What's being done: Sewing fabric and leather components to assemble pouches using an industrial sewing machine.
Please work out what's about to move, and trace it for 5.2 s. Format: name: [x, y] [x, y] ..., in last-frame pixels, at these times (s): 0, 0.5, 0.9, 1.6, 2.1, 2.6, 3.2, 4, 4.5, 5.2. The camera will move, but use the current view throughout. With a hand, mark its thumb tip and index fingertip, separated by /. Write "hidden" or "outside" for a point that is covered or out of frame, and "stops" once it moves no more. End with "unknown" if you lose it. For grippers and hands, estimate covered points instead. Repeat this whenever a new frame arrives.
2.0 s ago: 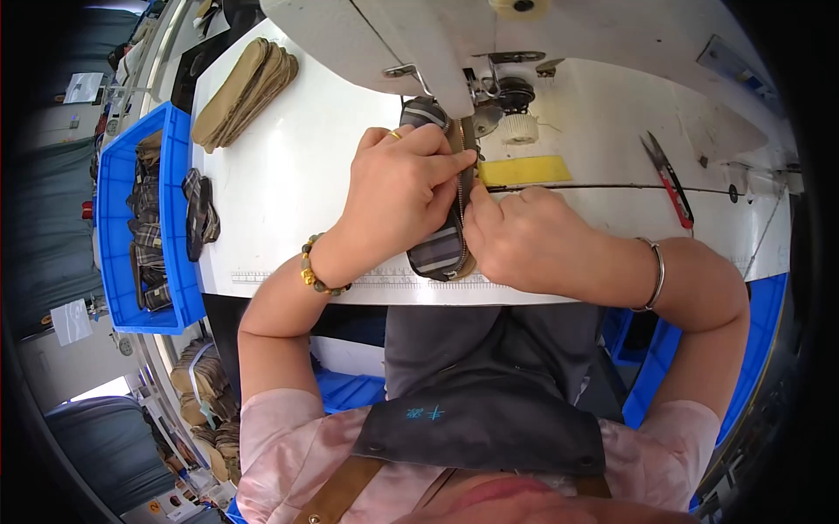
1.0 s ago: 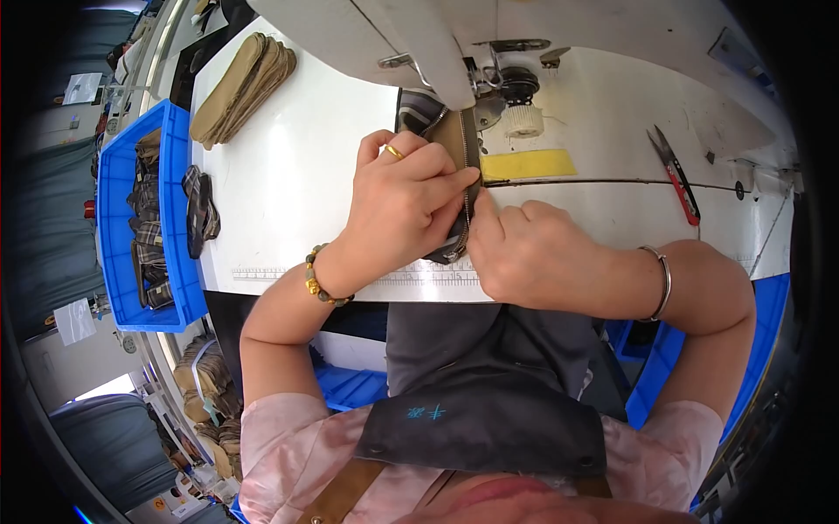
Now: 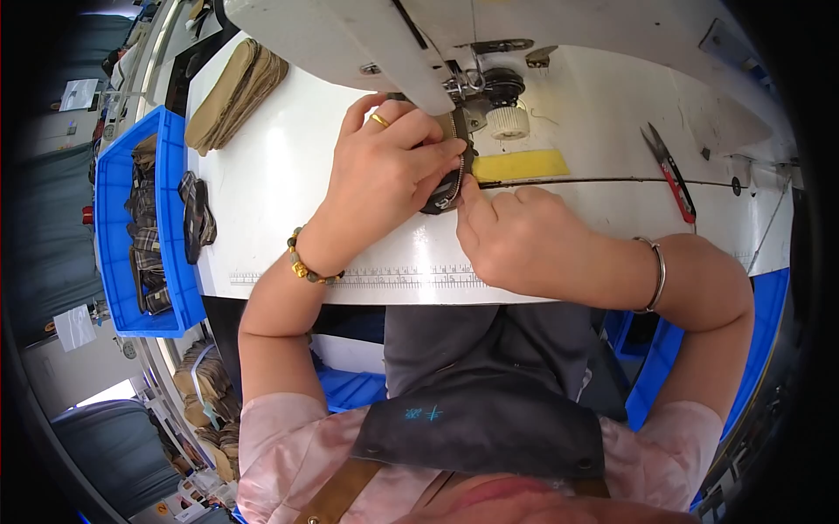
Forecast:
plaid zip pouch with tan lining: [443, 134] [444, 131] [436, 141] [424, 111] [417, 107] [429, 110] [434, 110] [430, 114] [427, 108] [411, 103]
left hand: [445, 161]/[453, 151] [448, 162]/[452, 157] [435, 133]/[445, 120] [433, 172]/[441, 137] [422, 163]/[437, 140] [446, 167]/[453, 156] [445, 170]/[455, 158] [417, 139]/[443, 116] [412, 142]/[451, 126] [421, 153]/[454, 127]
right hand: [494, 233]/[480, 201] [491, 234]/[485, 205] [489, 198]/[471, 171] [481, 189]/[480, 177] [484, 189]/[478, 170] [491, 205]/[476, 183] [494, 210]/[476, 187] [484, 181]/[480, 168] [485, 183]/[484, 175] [482, 180]/[476, 168]

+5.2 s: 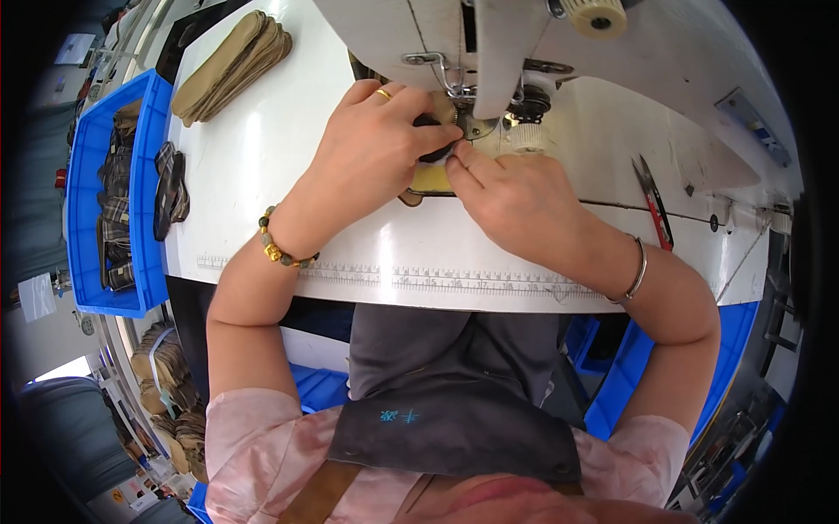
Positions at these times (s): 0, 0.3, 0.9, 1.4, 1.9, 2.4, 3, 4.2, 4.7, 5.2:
plaid zip pouch with tan lining: [413, 101] [396, 90] [387, 94] [390, 98] [382, 103] [384, 90] [383, 90] [375, 112] [375, 121] [364, 105]
left hand: [414, 153]/[451, 131] [415, 139]/[450, 121] [418, 131]/[453, 109] [401, 138]/[436, 121] [404, 138]/[431, 125] [409, 116]/[436, 115] [414, 122]/[438, 119] [405, 136]/[438, 121] [419, 162]/[446, 134] [417, 153]/[440, 133]
right hand: [472, 188]/[468, 175] [477, 179]/[465, 154] [481, 181]/[468, 156] [489, 154]/[498, 153] [482, 162]/[486, 160] [484, 153]/[487, 155] [486, 159]/[491, 161] [497, 166]/[501, 167] [490, 178]/[492, 174] [486, 176]/[492, 175]

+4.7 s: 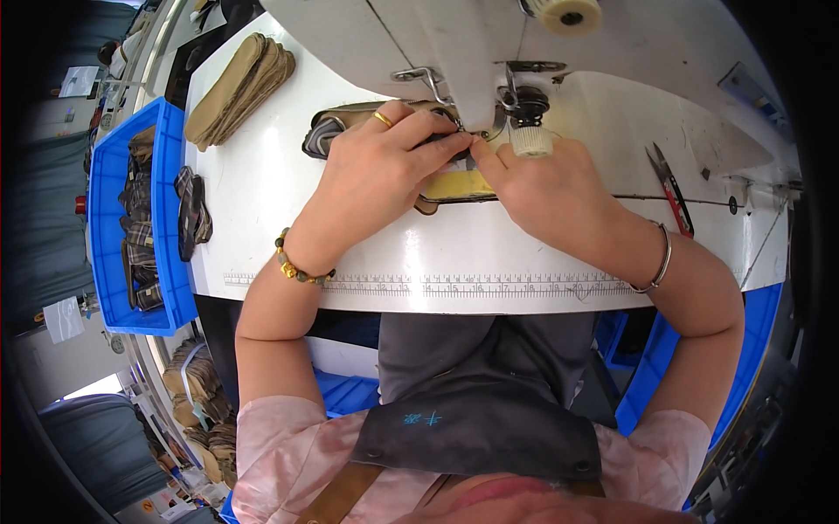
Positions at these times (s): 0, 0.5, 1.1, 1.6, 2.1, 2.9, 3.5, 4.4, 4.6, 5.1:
plaid zip pouch with tan lining: [384, 132] [372, 118] [380, 133] [383, 127] [381, 123] [600, 282] hidden hidden hidden hidden
tan oval fabric panel: [225, 85] [225, 85] [225, 85] [225, 85] [225, 85] [225, 85] [225, 85] [370, 167] [371, 173] [377, 157]
left hand: [432, 169]/[456, 139] [430, 161]/[450, 138] [434, 156]/[454, 130] [425, 143]/[452, 129] [415, 133]/[443, 116] [436, 303]/[433, 292] [242, 143]/[241, 131] [381, 175]/[368, 170] [297, 165]/[291, 155] [207, 190]/[180, 192]
right hand: [504, 180]/[506, 175] [500, 177]/[505, 176] [500, 175]/[506, 174] [501, 176]/[504, 172] [504, 174]/[505, 169] [668, 314]/[671, 280] [731, 298]/[751, 288] [458, 236]/[422, 190] [471, 234]/[440, 174] [469, 222]/[448, 164]

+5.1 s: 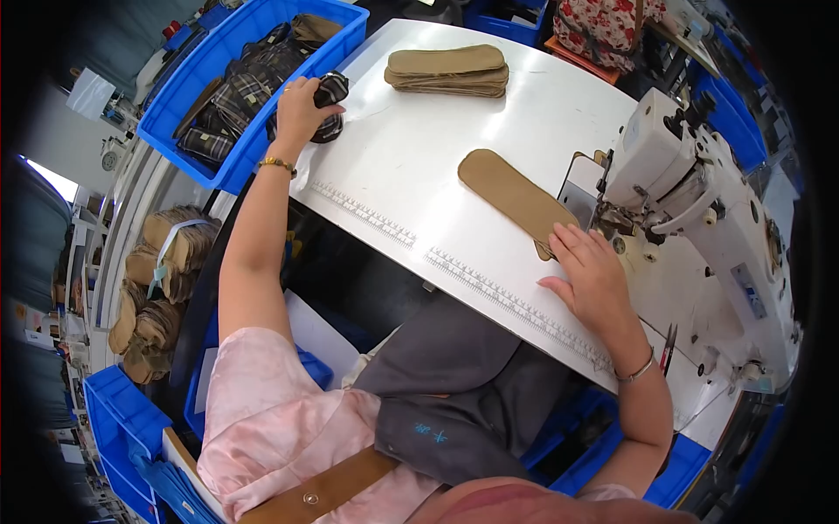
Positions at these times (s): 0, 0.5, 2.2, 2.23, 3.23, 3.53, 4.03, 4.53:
dark plaid zip pouch shell: [309, 105] [470, 271] [514, 271] [513, 271] [523, 277] [512, 300] [493, 253] [522, 218]
left hand: [341, 109]/[318, 88] [493, 317]/[493, 263] [546, 272]/[531, 268] [546, 272]/[529, 269] [547, 227]/[536, 245] [543, 270]/[526, 273] [514, 232]/[511, 226] [564, 227]/[566, 226]
right hand: [542, 284]/[557, 239] [544, 290]/[538, 268] [538, 298]/[543, 298] [540, 293]/[545, 294] [538, 310]/[534, 306] [521, 309]/[531, 307] [534, 286]/[547, 270] [554, 277]/[559, 264]

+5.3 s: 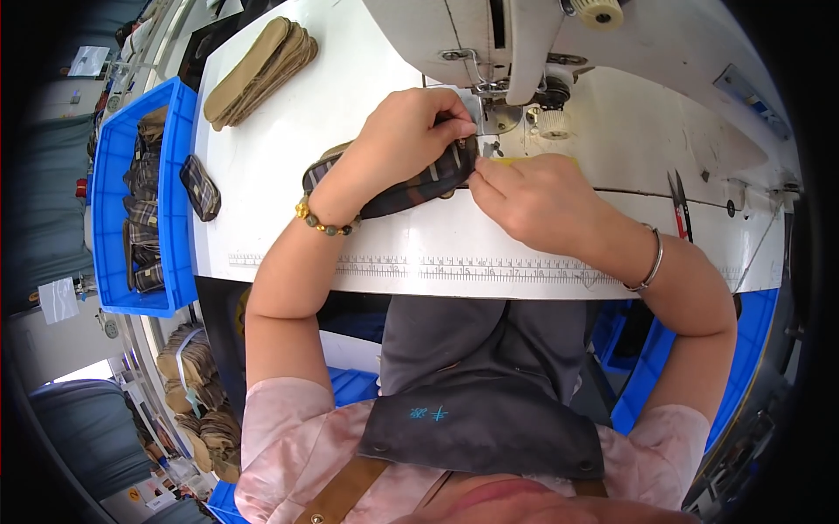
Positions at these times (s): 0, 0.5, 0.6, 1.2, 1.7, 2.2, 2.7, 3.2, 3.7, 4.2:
tan oval fabric panel: [380, 151] [378, 153] [380, 151] [383, 149] [383, 147] [385, 144] [395, 114] [392, 112] [394, 117] [392, 111]
dark plaid zip pouch shell: [396, 177] [398, 178] [397, 177] [400, 176] [398, 175] [398, 173] [409, 139] [408, 137] stops
left hand: [464, 124]/[458, 122] [459, 129]/[459, 120] [456, 129]/[457, 125] [456, 124]/[449, 121] [455, 127]/[451, 122] [455, 123]/[452, 117] [466, 82]/[466, 70] [457, 84]/[463, 72] [450, 133]/[452, 112] [462, 127]/[479, 106]
right hand: [494, 200]/[487, 181] [499, 190]/[489, 166] [498, 190]/[490, 169] [496, 195]/[498, 183] [503, 186]/[485, 158] [506, 186]/[492, 160] [512, 160]/[515, 157] [513, 160]/[516, 155] [514, 161]/[516, 156] [519, 168]/[522, 165]

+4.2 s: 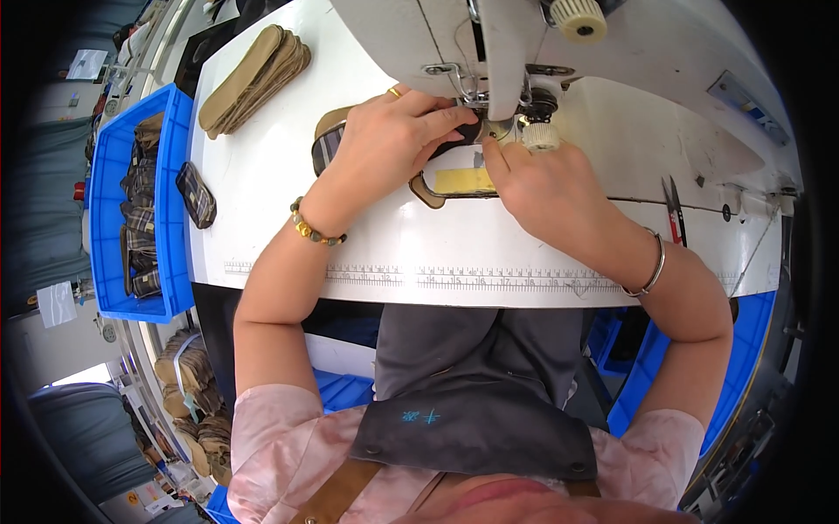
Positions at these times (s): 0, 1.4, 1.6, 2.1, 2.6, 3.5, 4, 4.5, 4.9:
tan oval fabric panel: [383, 121] [383, 126] [383, 128] [385, 165] hidden hidden hidden [395, 196] [406, 200]
dark plaid zip pouch shell: [396, 141] [398, 147] [397, 148] [404, 183] [400, 179] [407, 184] [410, 182] [420, 184] [431, 191]
left hand: [454, 135]/[470, 114] [453, 125]/[459, 113] [453, 121]/[458, 111] [450, 125]/[452, 113] [447, 128]/[449, 114] [464, 125]/[457, 107] [469, 124]/[455, 111] [465, 118]/[452, 105] [465, 120]/[450, 109]
right hand: [510, 176]/[514, 173] [507, 169]/[509, 168] [506, 170]/[508, 169] [505, 177]/[489, 157] [494, 178]/[472, 149] [493, 164]/[483, 144] [505, 171]/[484, 137] [507, 166]/[484, 128] [483, 213]/[491, 205]

